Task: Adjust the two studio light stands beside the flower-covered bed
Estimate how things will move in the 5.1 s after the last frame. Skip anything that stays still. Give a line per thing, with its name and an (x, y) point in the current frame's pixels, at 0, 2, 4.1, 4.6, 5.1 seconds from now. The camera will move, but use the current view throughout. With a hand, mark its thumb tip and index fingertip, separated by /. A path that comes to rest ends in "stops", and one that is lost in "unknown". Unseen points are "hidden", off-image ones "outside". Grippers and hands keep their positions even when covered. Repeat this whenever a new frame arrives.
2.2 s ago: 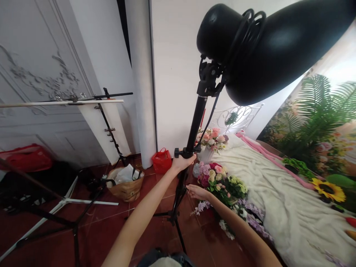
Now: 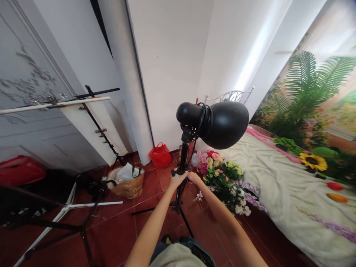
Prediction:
light stand with black reflector lamp: (184, 156) (183, 156) (202, 221) hidden hidden
left hand: (186, 171)/(185, 173) (187, 171)/(185, 172) outside unknown

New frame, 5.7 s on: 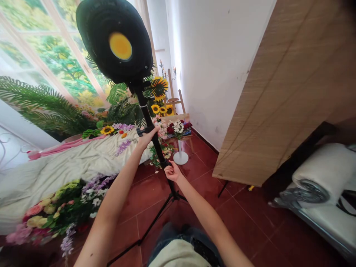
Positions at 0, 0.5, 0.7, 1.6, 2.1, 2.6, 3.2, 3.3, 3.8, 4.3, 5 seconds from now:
light stand with yellow-chip LED light: (151, 128) (151, 126) (151, 125) (157, 147) (158, 147) (158, 146) (158, 147) (157, 147) (158, 147) (158, 146) (155, 166)
right hand: (170, 161)/(175, 168) (166, 166)/(171, 167) (167, 167)/(170, 167) (165, 166)/(169, 165) (164, 166)/(168, 164) (164, 160)/(167, 169) (166, 160)/(166, 168) (164, 162)/(167, 167) (163, 165)/(167, 165) (167, 165)/(171, 168) (152, 190)/(155, 191)

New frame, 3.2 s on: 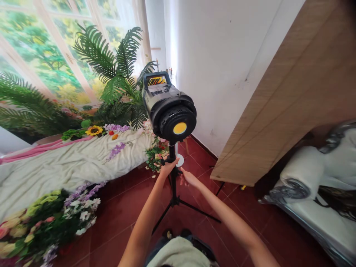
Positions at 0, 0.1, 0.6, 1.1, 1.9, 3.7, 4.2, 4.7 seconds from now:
light stand with yellow-chip LED light: (172, 154) (172, 154) (173, 154) (173, 153) (171, 176) hidden hidden hidden
left hand: (179, 158)/(176, 161) (179, 158)/(176, 162) (179, 158)/(177, 163) (181, 160)/(178, 161) outside unknown
right hand: (181, 168)/(182, 177) (181, 170)/(182, 176) (181, 174)/(183, 174) (184, 174)/(187, 177) (170, 204)/(171, 204) unknown

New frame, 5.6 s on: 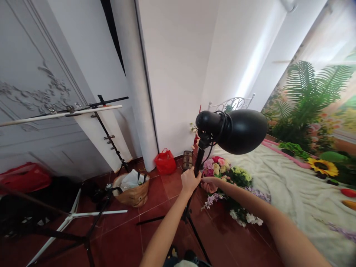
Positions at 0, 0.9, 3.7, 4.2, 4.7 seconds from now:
left hand: (198, 172)/(195, 171) (198, 171)/(194, 171) (200, 182)/(199, 181) unknown

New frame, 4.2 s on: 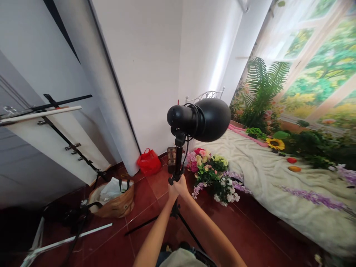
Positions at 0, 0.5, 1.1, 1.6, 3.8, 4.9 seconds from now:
light stand with black reflector lamp: (179, 159) (178, 157) (182, 133) (183, 110) (178, 115) (179, 111)
right hand: (171, 179)/(173, 175) (169, 178)/(173, 174) (169, 158)/(173, 159) (167, 138)/(172, 142) (182, 173)/(181, 175) (184, 183)/(184, 179)

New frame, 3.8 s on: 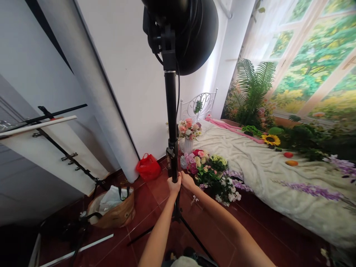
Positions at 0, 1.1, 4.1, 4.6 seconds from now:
light stand with black reflector lamp: (172, 119) (172, 115) (194, 203) hidden
left hand: (180, 177)/(179, 181) (180, 177)/(179, 182) outside unknown
right hand: (180, 175)/(179, 177) (183, 185)/(182, 181) outside unknown

